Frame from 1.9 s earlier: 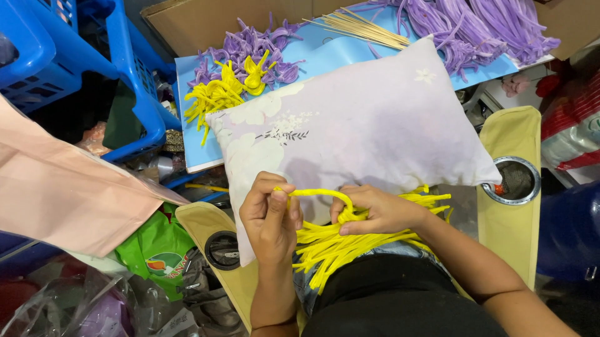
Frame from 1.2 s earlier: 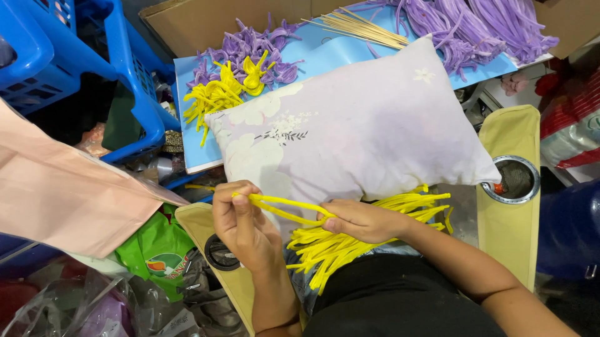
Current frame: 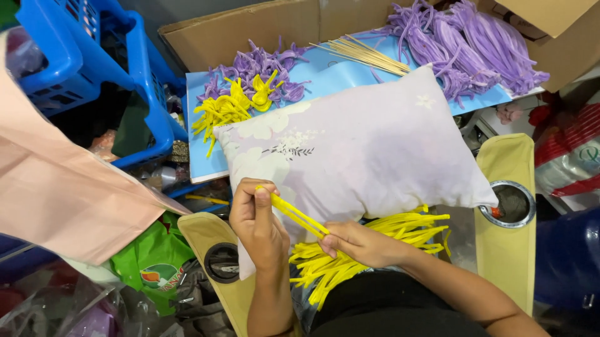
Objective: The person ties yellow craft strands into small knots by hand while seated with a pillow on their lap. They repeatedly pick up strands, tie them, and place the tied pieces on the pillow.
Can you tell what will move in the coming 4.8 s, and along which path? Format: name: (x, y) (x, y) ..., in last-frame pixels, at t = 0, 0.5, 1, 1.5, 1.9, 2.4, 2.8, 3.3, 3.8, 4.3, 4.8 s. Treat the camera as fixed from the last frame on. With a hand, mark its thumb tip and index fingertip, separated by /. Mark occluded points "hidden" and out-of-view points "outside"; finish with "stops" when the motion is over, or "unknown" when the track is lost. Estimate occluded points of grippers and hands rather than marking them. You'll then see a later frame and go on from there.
yellow pipe cleaner petal: (311, 225) (302, 233) (299, 247) (293, 253) (292, 253) (292, 250) (291, 248) (338, 179) (326, 170) (362, 200) (352, 218)
left hand: (258, 187)/(272, 195) (247, 199)/(261, 204) (238, 224)/(253, 226) (207, 233)/(221, 235) (191, 231)/(208, 234) (183, 231)/(197, 232) (185, 220)/(197, 218) (346, 193)/(360, 184) (326, 190)/(340, 198) (349, 216)/(345, 234) (335, 219)/(336, 219)
right hand: (323, 237)/(331, 255) (320, 243)/(333, 255) (320, 258)/(335, 272) (326, 261)/(334, 276) (323, 260)/(332, 274) (320, 257)/(343, 262) (325, 256)/(336, 262) (343, 215)/(347, 236) (353, 206)/(351, 204) (362, 213)/(352, 207) (354, 214)/(363, 220)

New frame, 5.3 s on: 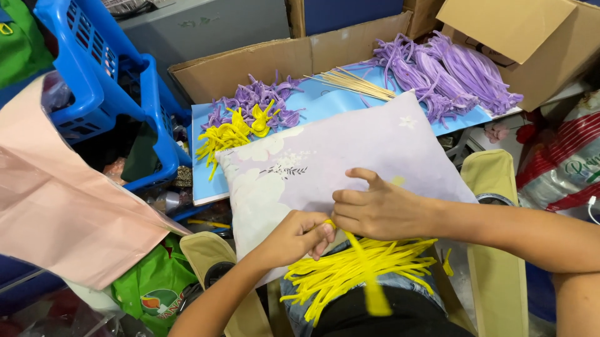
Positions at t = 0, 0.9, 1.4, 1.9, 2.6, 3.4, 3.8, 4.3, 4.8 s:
yellow pipe cleaner petal: (335, 227) (338, 232) (340, 242) (347, 230) (336, 239) (340, 209) (333, 220) (324, 210) (319, 212)
left hand: (331, 228)/(330, 245) (332, 234)/(337, 249) (340, 245)/(342, 259) (326, 242)/(331, 238) (338, 240)/(330, 257) (329, 222)/(334, 215) (339, 232)/(327, 243) (321, 197)/(333, 216) (314, 195)/(332, 209)
right hand: (341, 219)/(340, 215) (346, 218)/(348, 210) (348, 241)/(350, 238) (348, 231)/(367, 240) (349, 227)/(341, 228) (339, 212)/(361, 217) (337, 222)/(349, 226) (335, 208)/(340, 213) (334, 221)/(318, 216)

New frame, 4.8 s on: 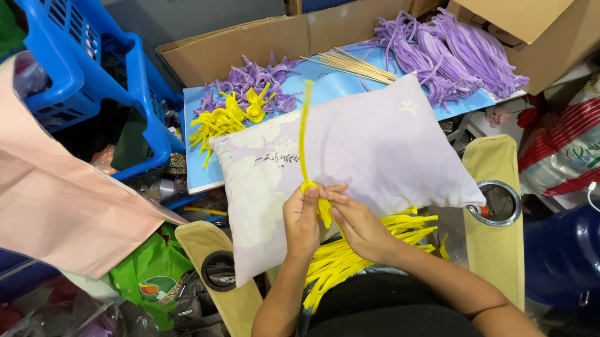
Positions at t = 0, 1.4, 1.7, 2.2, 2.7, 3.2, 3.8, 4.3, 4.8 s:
yellow pipe cleaner petal: (319, 199) (303, 211) (314, 210) (334, 197) (351, 193) (346, 201) (305, 237) (305, 225) (314, 220)
left hand: (313, 182)/(332, 197) (284, 189)/(296, 199) (257, 201)/(273, 205) (316, 218)/(315, 201) (369, 259)/(345, 202) (359, 246)/(335, 199) (312, 224)/(301, 188) (312, 213)/(301, 186) (329, 205)/(333, 181)
right hand: (334, 209)/(317, 204) (320, 223)/(326, 241) (335, 225)/(340, 246) (345, 218)/(346, 240) (354, 210)/(357, 230) (354, 216)/(359, 231) (331, 236)/(335, 231) (337, 227)/(338, 232) (340, 221)/(338, 228)

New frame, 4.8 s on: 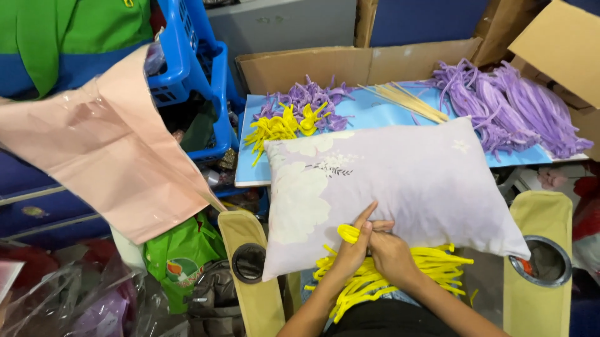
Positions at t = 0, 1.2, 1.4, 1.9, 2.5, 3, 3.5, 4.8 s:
yellow pipe cleaner petal: (350, 234) (391, 222) (390, 222) (401, 220) (389, 224) (382, 219) (395, 229) (381, 257)
left hand: (370, 221)/(376, 201) (376, 225)/(372, 245) (377, 226)/(372, 245) (381, 231)/(375, 244) (376, 232)/(372, 250) (372, 223)/(370, 241) (380, 232)/(374, 248) (363, 237)/(364, 241)
right hand: (373, 242)/(371, 248) (420, 221)/(418, 196) (413, 224)/(412, 199) (384, 231)/(384, 226) (410, 219)/(410, 193) (393, 219)/(386, 217) (396, 224)/(401, 236) (375, 261)/(379, 267)

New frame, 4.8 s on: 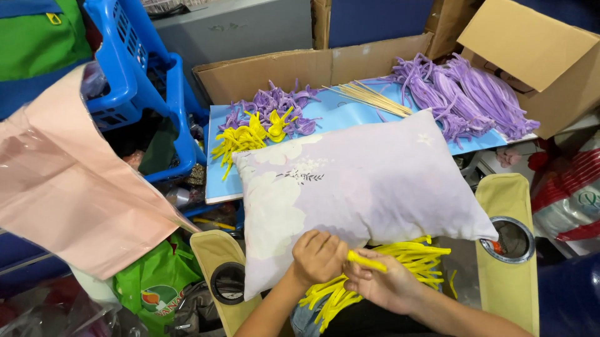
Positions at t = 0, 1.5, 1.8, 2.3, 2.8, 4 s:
yellow pipe cleaner petal: (360, 259) (370, 257) (365, 266) (365, 262) (363, 260) (347, 240)
left hand: (339, 242)/(341, 245) (354, 272)/(349, 279) (360, 271)/(355, 293) (358, 270)/(347, 283) (364, 263)/(348, 279) (336, 236)/(340, 231)
right hand: (355, 263)/(360, 269) (362, 264)/(371, 264) (365, 271)/(363, 265) (364, 262)/(362, 265) (369, 258)/(367, 257) (362, 244)/(362, 242)

